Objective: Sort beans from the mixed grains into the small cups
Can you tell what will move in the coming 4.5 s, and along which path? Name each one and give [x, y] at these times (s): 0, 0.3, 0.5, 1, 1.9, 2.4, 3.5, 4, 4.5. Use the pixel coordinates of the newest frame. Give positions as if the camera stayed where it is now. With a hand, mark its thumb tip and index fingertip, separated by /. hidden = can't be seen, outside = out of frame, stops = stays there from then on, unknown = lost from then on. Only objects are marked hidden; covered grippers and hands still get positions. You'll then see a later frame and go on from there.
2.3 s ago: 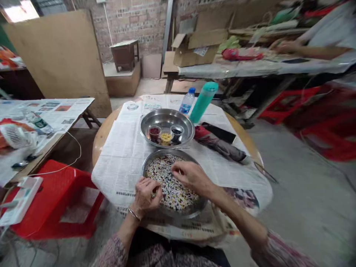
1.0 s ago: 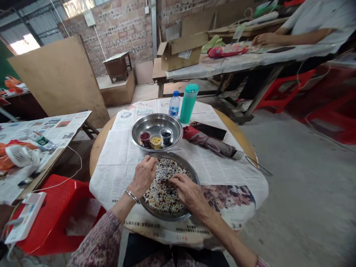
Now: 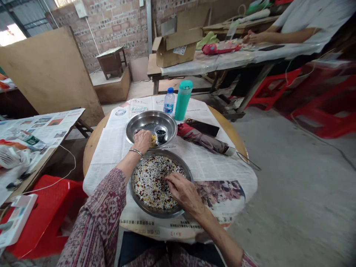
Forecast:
black bean: hidden hidden hidden hidden [163, 183] [161, 137] hidden hidden hidden
left hand: [149, 138]/[149, 139] [149, 137]/[149, 140] [151, 137]/[151, 140] [149, 178]/[150, 176] [158, 186]/[161, 184] [148, 187]/[152, 185] [148, 188]/[152, 186] [146, 188]/[151, 185] [144, 189]/[146, 186]
right hand: [170, 181]/[164, 181] [170, 181]/[163, 180] [170, 181]/[164, 181] [166, 183]/[165, 179] [165, 187]/[162, 186] [162, 138]/[160, 138] [158, 181]/[157, 185] [149, 169]/[149, 164] [172, 184]/[169, 184]

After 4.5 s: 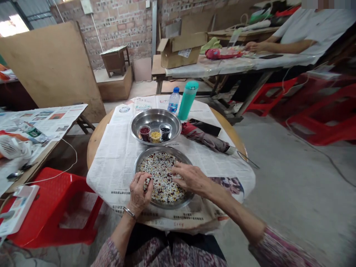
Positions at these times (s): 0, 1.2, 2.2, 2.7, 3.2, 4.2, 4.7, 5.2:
right hand: [176, 178]/[173, 178] [158, 172]/[154, 167] unknown

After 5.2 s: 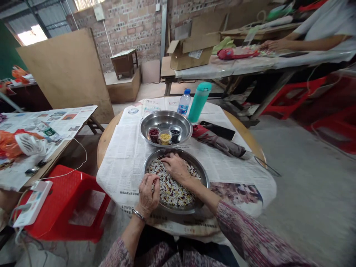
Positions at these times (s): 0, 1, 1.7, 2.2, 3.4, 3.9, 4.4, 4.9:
right hand: [163, 163]/[160, 163] [167, 169]/[163, 165] [161, 171]/[159, 163] [182, 179]/[178, 177] [167, 137]/[165, 137] [166, 136]/[165, 137] [166, 135]/[164, 135] [168, 188]/[165, 189]

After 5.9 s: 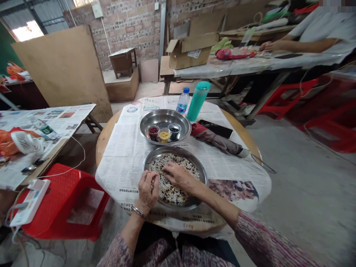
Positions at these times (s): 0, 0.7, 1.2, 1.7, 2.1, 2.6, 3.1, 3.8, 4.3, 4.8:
black bean: hidden hidden hidden hidden hidden [172, 174] [175, 129] [173, 130] hidden hidden
right hand: [165, 174]/[162, 173] [163, 172]/[161, 168] [180, 166]/[176, 163] unknown

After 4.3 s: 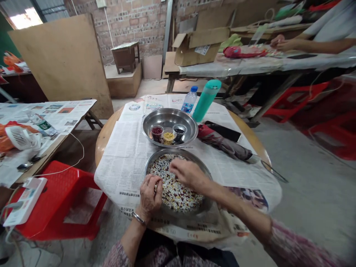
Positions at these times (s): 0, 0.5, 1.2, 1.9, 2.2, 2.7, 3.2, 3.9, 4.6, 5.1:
left hand: [159, 183]/[163, 181] [162, 182]/[165, 181] [185, 178]/[188, 176] [174, 172]/[177, 170] [171, 189]/[165, 170] [181, 172]/[187, 161] [181, 185]/[186, 186] [178, 178]/[177, 164] [165, 183]/[167, 185] [181, 179]/[187, 174]
right hand: [171, 167]/[171, 171] [186, 172]/[182, 167] [208, 185]/[198, 176] [206, 186]/[200, 179] [204, 186]/[199, 179] stops

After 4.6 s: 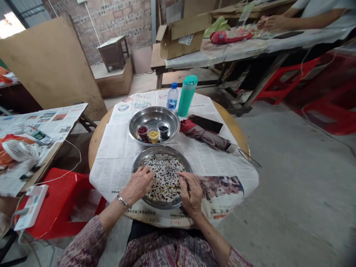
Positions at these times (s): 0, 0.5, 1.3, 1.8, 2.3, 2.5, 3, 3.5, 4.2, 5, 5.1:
red bean: hidden hidden hidden hidden hidden hidden hidden [164, 170] [142, 131] [139, 132] hidden
left hand: [151, 181]/[153, 182] [165, 175]/[170, 170] [173, 180]/[178, 169] [159, 174]/[164, 175] [148, 187]/[152, 188] [148, 188]/[151, 189] [148, 189]/[147, 185] [151, 190]/[152, 190] stops
right hand: [182, 179]/[177, 174] [182, 180]/[177, 174] [184, 180]/[177, 174] [182, 179]/[177, 174] [167, 191]/[159, 192] [163, 169]/[156, 163] [149, 191]/[141, 187] [165, 173]/[162, 173] [144, 131]/[142, 132] [139, 130]/[141, 131] [140, 134]/[141, 136]

